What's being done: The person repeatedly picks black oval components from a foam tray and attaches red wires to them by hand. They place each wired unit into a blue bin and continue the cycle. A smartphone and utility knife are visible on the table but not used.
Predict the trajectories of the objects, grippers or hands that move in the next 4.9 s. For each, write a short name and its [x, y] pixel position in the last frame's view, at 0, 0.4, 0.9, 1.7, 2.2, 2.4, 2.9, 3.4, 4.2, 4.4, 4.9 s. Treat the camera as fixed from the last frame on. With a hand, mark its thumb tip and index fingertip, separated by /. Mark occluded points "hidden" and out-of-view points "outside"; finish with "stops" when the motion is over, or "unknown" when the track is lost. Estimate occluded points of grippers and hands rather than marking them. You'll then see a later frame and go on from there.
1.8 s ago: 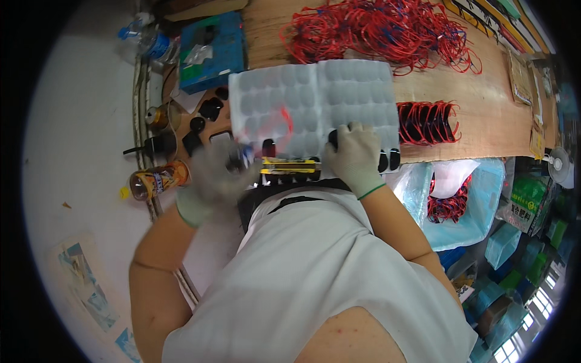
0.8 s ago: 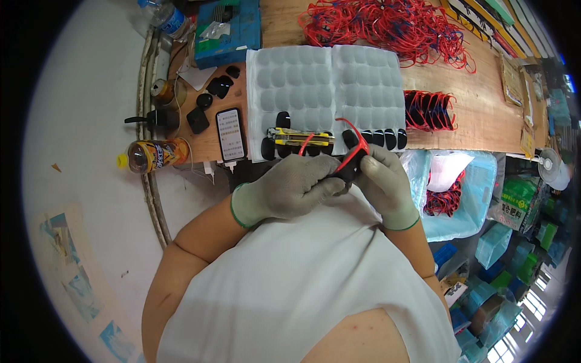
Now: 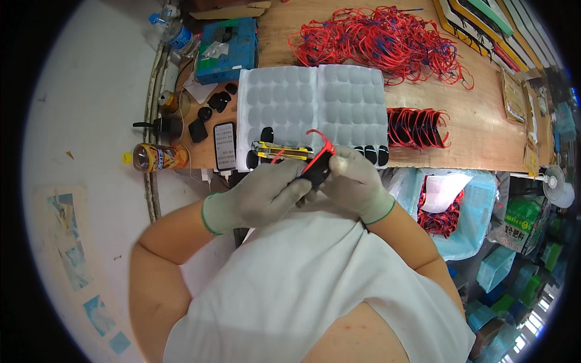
red and blue sunglasses frame: [304, 170] [297, 179] [294, 186] [313, 170] [309, 175] [305, 183] [287, 189] [338, 175] [355, 169] [351, 170] [351, 177]
black oval lens: [318, 169] [313, 175] [306, 186] [328, 167] [318, 174] [313, 183] [297, 199] [333, 190] [344, 185] [341, 186] hidden
black oval lens: [267, 135] [267, 135] [267, 135] [267, 135] [267, 135] [267, 135] [267, 135] [268, 135] [269, 135] [269, 129] [332, 168]
left hand: [305, 184]/[313, 185] [298, 189]/[311, 187] [290, 196]/[293, 200] [314, 180]/[311, 184] [306, 193]/[314, 165] [300, 201]/[306, 170] [264, 128]/[264, 127] [269, 129]/[257, 127] [269, 129]/[256, 121] [270, 134]/[262, 126] [331, 169]/[332, 158]
right hand: [334, 162]/[312, 168] [333, 168]/[309, 171] [324, 182]/[301, 178] [343, 159]/[327, 164] [320, 186]/[312, 181] [312, 192]/[303, 187] [307, 213]/[312, 200] [335, 204]/[338, 163] [342, 196]/[350, 159] [338, 197]/[346, 160] [339, 189]/[340, 165]

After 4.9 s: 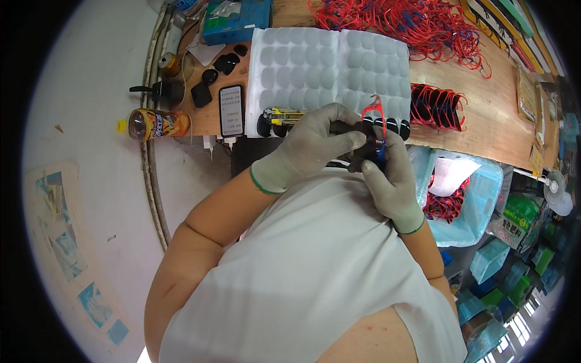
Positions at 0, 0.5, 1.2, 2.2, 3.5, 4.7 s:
red and blue sunglasses frame: [380, 149] [365, 148] [364, 151] [375, 163] [366, 148] [396, 120]
yellow utility knife: [289, 116] [289, 116] [289, 116] [289, 116] [304, 116] [297, 90]
black oval lens: [364, 136] [355, 143] [353, 147] [361, 148] [354, 134] [392, 110]
left hand: [361, 137]/[361, 125] [342, 131]/[351, 131] [345, 133]/[350, 145] [345, 163]/[352, 157] [292, 122]/[292, 114] [392, 105]/[390, 112]
right hand: [367, 161]/[370, 134] [364, 161]/[354, 158] [356, 167]/[355, 161] [359, 170]/[360, 163] [356, 153]/[358, 148] [394, 142]/[383, 124]

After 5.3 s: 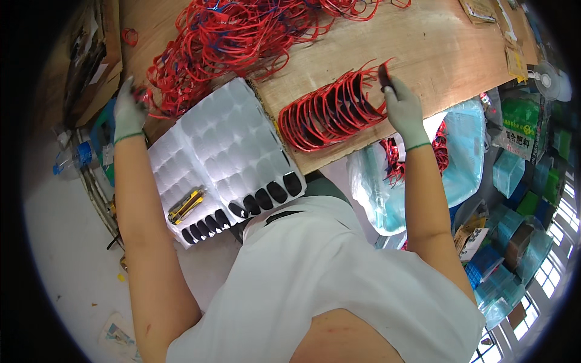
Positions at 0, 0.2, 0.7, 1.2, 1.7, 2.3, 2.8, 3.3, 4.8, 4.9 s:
red and blue sunglasses frame: [383, 83] [367, 89] [369, 88] [371, 86] [370, 86] [361, 103] stops
red and blue sunglasses frame: [143, 95] [120, 123] [169, 234] [176, 248] [191, 255] [196, 274] [191, 274] [208, 267] [202, 293] [201, 295]
black oval lens: [238, 211] [238, 211] [238, 211] [238, 211] [238, 211] [238, 211] [238, 208] [213, 268] [205, 296] [205, 299]
left hand: [131, 76]/[135, 83] [109, 113]/[104, 107] [176, 240]/[164, 215] [186, 254]/[174, 229] [199, 260]/[190, 225] [200, 275]/[201, 255] [195, 280]/[193, 268] [212, 277]/[217, 268] [204, 302]/[204, 294] [202, 303]/[202, 294]
right hand: [385, 88]/[384, 81] [366, 91]/[364, 83] [371, 91]/[371, 80] [371, 92]/[370, 83] [369, 82]/[368, 78] [254, 209]/[256, 201] [238, 213]/[243, 207] [223, 273]/[210, 255] [210, 298]/[208, 289] [210, 301]/[207, 290]

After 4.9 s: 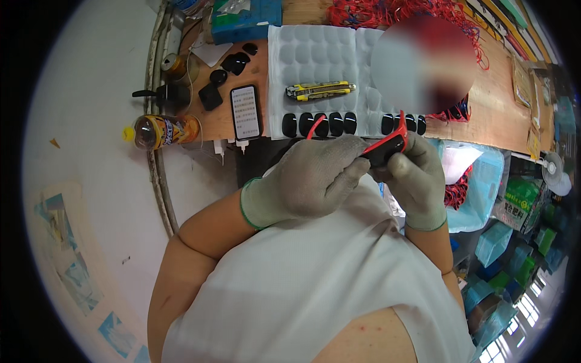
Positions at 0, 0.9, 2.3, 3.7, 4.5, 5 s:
red and blue sunglasses frame: [367, 151] [398, 160] [390, 146] [405, 147] [419, 144] [404, 150]
black oval lens: [383, 152] [398, 169] hidden hidden hidden hidden
black oval lens: [350, 123] [350, 123] [380, 140] [393, 143] [404, 132] [388, 130]
left hand: [358, 164]/[364, 152] [385, 171]/[391, 153] [362, 123]/[371, 127] [377, 120]/[394, 133] [393, 125]/[400, 129] [377, 147]/[377, 143]
right hand: [392, 155]/[378, 147] [399, 179]/[403, 154] [383, 159]/[371, 154] [397, 152]/[387, 161] [402, 153]/[397, 149] [384, 158]/[385, 153]

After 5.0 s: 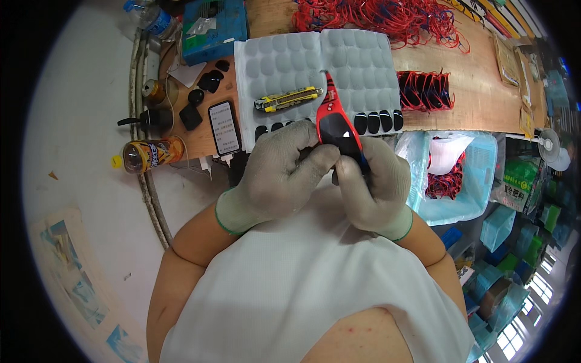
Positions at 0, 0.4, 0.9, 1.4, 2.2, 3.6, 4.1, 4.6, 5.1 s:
red and blue sunglasses frame: [356, 152] [344, 153] [445, 90] [441, 94] [449, 90] stops
red and blue sunglasses frame: hidden hidden hidden [246, 6] [275, 109] [357, 149] [330, 160] [309, 192] [376, 138]
black oval lens: [339, 134] [330, 147] [439, 88] hidden hidden hidden hidden hidden hidden
black oval lens: [398, 120] [398, 120] [398, 120] [398, 120] [399, 120] [378, 145] [338, 162] [315, 187] [378, 155]
left hand: [331, 153]/[334, 148] [321, 158]/[334, 147] [332, 30]/[324, 28] outside [287, 118]/[289, 98] [364, 167]/[363, 159] [328, 177]/[333, 161] [309, 199]/[317, 179] [257, 133]/[248, 136]
right hand: [341, 163]/[342, 157] [331, 170]/[331, 158] [441, 99]/[443, 95] [444, 89]/[440, 89] [400, 115]/[407, 119] [392, 133]/[373, 140] [352, 171]/[344, 162] [323, 191]/[332, 167] [380, 176]/[361, 129]

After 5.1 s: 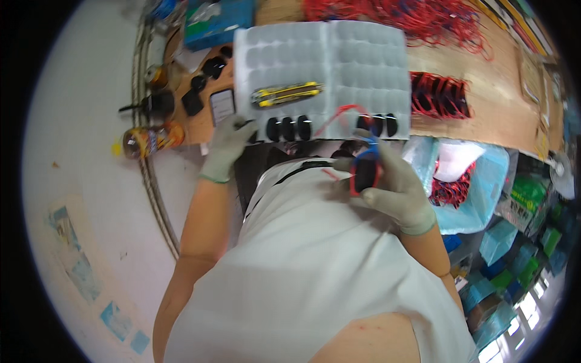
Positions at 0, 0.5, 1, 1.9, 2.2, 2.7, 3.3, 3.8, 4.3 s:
red and blue sunglasses frame: [370, 149] [357, 147] [343, 162] [368, 148] [415, 119] [462, 97] [470, 102] stops
red and blue sunglasses frame: hidden hidden hidden hidden hidden outside [255, 43] [280, 147] [309, 142]
black oval lens: [250, 132] [339, 135] [329, 156] [356, 135] [410, 110] [461, 91] hidden hidden hidden
black oval lens: [391, 124] [391, 124] [391, 124] [391, 124] [391, 124] [391, 124] [391, 124] [393, 123] [323, 139]
left hand: [255, 125]/[247, 127] [328, 121]/[334, 114] [317, 143]/[325, 145] [340, 150]/[353, 138] [374, 96]/[381, 83] outside [264, 51]/[267, 33] [281, 153]/[294, 138] [310, 155]/[319, 148]
right hand: [368, 194]/[355, 137] [351, 167]/[352, 148] [343, 176]/[335, 166] [353, 155]/[353, 147] [420, 124]/[424, 117] [463, 95]/[459, 100] [457, 115]/[458, 112] [392, 122]/[399, 118] [338, 145]/[341, 119]

